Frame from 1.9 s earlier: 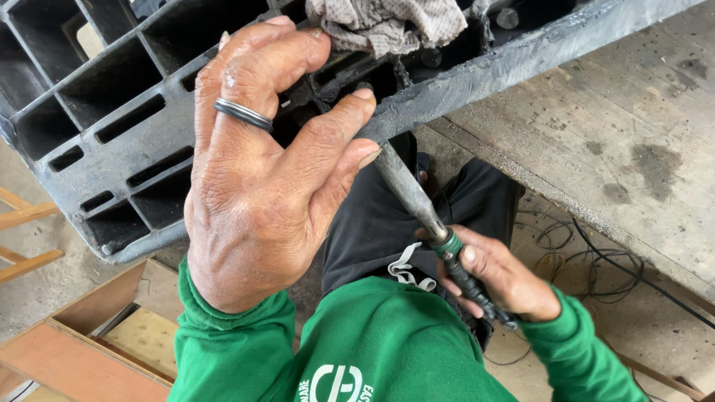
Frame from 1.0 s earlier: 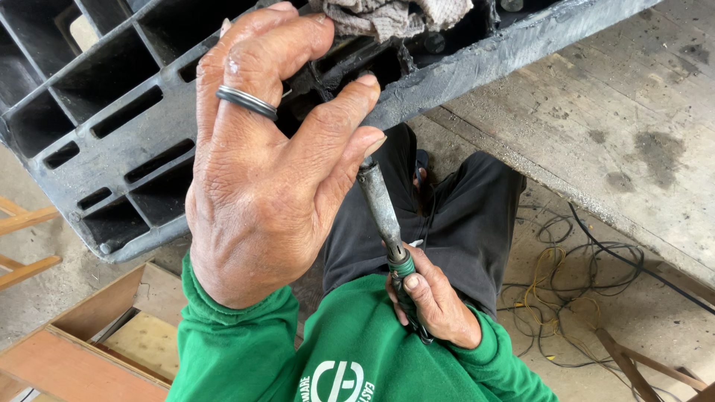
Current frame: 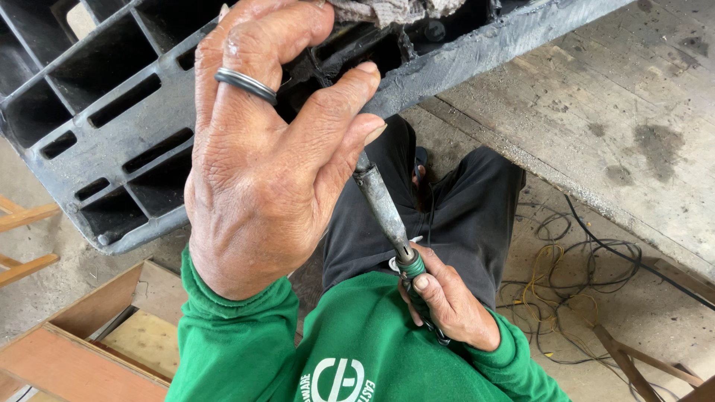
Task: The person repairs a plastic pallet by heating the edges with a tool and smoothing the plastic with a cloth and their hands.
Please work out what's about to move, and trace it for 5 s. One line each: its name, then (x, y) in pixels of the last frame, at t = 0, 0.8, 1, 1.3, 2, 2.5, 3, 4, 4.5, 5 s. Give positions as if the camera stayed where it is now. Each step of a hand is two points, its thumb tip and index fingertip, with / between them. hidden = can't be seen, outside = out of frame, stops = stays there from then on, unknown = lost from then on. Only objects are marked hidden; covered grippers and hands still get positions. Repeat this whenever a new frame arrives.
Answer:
soldering iron with green collar: (403, 249) (405, 247) (406, 245) (405, 245) (440, 223) (439, 221) (446, 214) (442, 226) (403, 237) (427, 229)
left hand: (380, 133)/(358, 88) (375, 137)/(360, 92) (378, 143)/(360, 94) (380, 143)/(361, 93) (381, 149)/(361, 89) (383, 150)/(364, 91) (389, 143)/(365, 97) (355, 156)/(304, 121) (337, 177)/(297, 123) (382, 275)/(352, 253)
right hand: (420, 278)/(396, 246) (420, 275)/(399, 241) (417, 272)/(400, 239) (424, 270)/(392, 246) (472, 238)/(425, 231) (473, 235)/(425, 233) (482, 227)/(430, 224) (471, 245)/(428, 235) (419, 261)/(389, 248) (433, 262)/(434, 227)

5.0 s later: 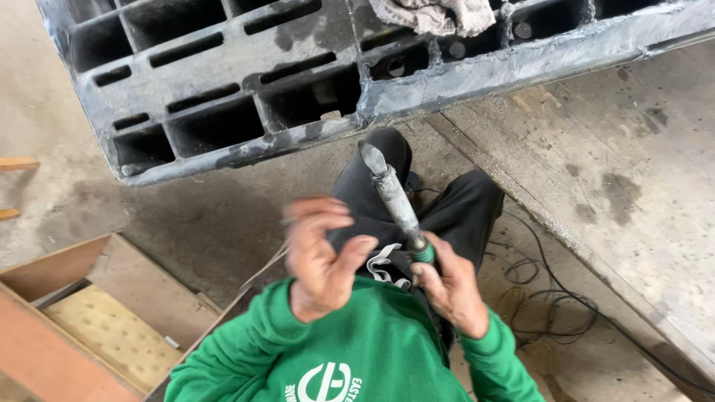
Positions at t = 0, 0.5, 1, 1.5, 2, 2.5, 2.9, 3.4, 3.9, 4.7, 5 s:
soldering iron with green collar: (411, 232) (394, 216) (393, 208) (396, 208) (406, 210) (416, 198) (415, 187) stops
left hand: (370, 243)/(346, 221) (389, 244)/(402, 208) (381, 228)/(400, 202) (387, 226)/(406, 209) (396, 228)/(419, 216) (410, 216)/(421, 204) (408, 200)/(419, 193) stops
right hand: (413, 263)/(418, 232) (394, 242)/(396, 213) (392, 234)/(391, 206) (394, 235)/(391, 207) (402, 238)/(405, 209) (415, 219)/(423, 191) (411, 207)/(417, 177) stops

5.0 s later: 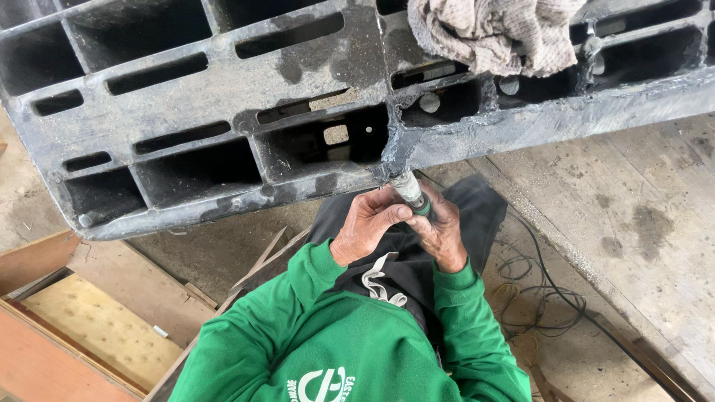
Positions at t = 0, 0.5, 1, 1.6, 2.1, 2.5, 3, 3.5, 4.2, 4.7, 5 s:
soldering iron with green collar: (416, 199) (417, 201) (418, 202) (411, 245) (381, 269) (374, 272) (364, 279) (338, 292) (345, 291) (405, 247) (409, 240)
left hand: (407, 212)/(417, 203) (408, 213)/(417, 203) (409, 213)/(419, 202) (406, 281)/(420, 228) (384, 316)/(401, 274) (369, 317)/(391, 278) (359, 322)/(377, 286) (333, 339)/(353, 303) (345, 337)/(348, 290) (281, 337)/(271, 335) (315, 345)/(316, 341)
right hand: (407, 218)/(414, 181) (408, 220)/(414, 183) (409, 220)/(418, 186) (416, 279)/(400, 245) (396, 305)/(368, 276) (384, 309)/(362, 279) (379, 319)/(341, 294) (351, 336)/(312, 320) (358, 331)/(327, 305) (393, 278)/(402, 247) (399, 266)/(409, 238)

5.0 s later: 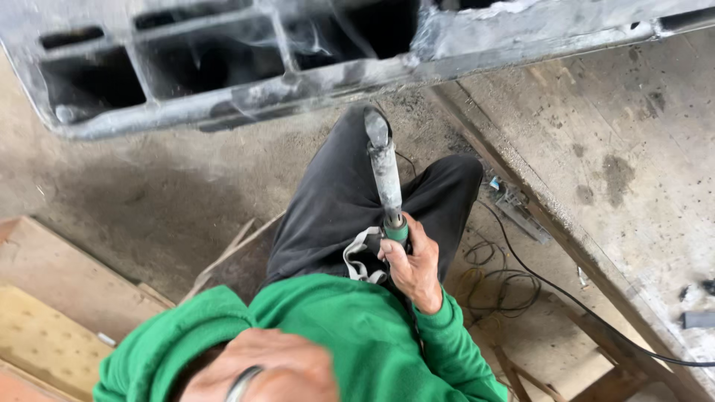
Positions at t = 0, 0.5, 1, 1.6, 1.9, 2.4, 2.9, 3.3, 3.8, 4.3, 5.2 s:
soldering iron with green collar: (392, 213) (402, 201) (403, 173) (397, 170) (397, 171) (398, 169) (396, 172) (404, 206) (391, 179) (390, 177) (403, 185)
left hand: (303, 313)/(304, 310) outside (390, 208)/(386, 174) (401, 195)/(404, 167) (401, 196)/(403, 169) (400, 196)/(401, 166) (399, 201)/(396, 171) (393, 237)/(405, 213) (385, 197)/(400, 181) (385, 186)/(399, 180) (397, 200)/(408, 196)
right hand: (384, 239)/(391, 213) (392, 222)/(397, 197) (396, 193)/(408, 169) (390, 187)/(401, 158) (389, 188)/(399, 160) (389, 186)/(395, 163) (389, 193)/(392, 168) (398, 230)/(401, 203) (384, 200)/(396, 172) (383, 196)/(394, 165) (399, 207)/(407, 177)

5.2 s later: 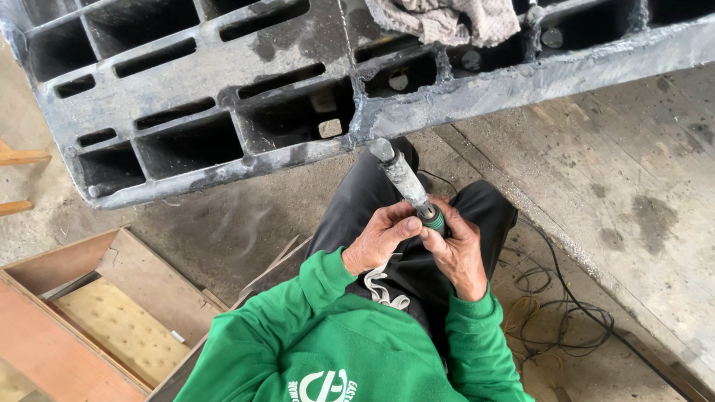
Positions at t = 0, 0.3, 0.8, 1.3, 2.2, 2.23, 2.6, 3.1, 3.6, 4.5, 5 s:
soldering iron with green collar: (423, 208) (419, 228) (389, 247) (375, 253) (343, 272) (343, 272) (349, 263) (352, 266) (344, 274) (348, 259) (342, 259)
left hand: (416, 223)/(430, 218) (406, 247)/(417, 231) (359, 153)/(333, 90) (329, 123)/(340, 82) (322, 135)/(337, 94) (322, 134)/(337, 94) (324, 130)/(332, 96) (324, 137)/(336, 100) (327, 139)/(345, 99) (316, 138)/(308, 116) (304, 135)/(303, 118)
right hand: (418, 230)/(429, 199) (419, 256)/(418, 220) (396, 281)/(375, 244) (383, 284)/(356, 250) (346, 310)/(316, 282) (345, 310)/(316, 281) (349, 302)/(322, 271) (356, 302)/(325, 279) (347, 309)/(317, 286) (347, 293)/(328, 278) (341, 293)/(322, 277)

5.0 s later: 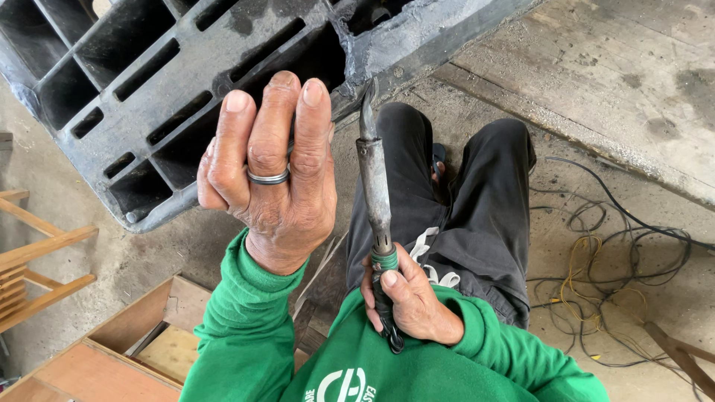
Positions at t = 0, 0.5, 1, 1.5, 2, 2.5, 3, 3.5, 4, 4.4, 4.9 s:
soldering iron with green collar: (381, 241) (376, 254) (425, 197) (425, 161) (424, 166) (429, 164) (438, 184) (479, 174) (486, 183) (489, 187) (477, 187)
crumpled grey cloth: hidden hidden hidden outside outside outside outside outside (408, 126) hidden hidden
left hand: (318, 110)/(314, 83) (306, 112)/(312, 84) (295, 121)/(307, 99) (311, 121)/(319, 97) (314, 120)/(323, 99) (315, 115)/(331, 101) (324, 103)/(336, 82) outside (429, 148)/(440, 137) (422, 131)/(392, 126) (418, 125)/(397, 118)
right hand: (390, 273)/(366, 265) (389, 285)/(360, 278) (417, 219)/(425, 197) (419, 181)/(430, 153) (420, 184)/(425, 159) (425, 184)/(429, 158) (439, 204)/(432, 189) (471, 203)/(456, 177) (478, 210)/(463, 187) (478, 214)/(465, 192) (472, 215)/(457, 193)

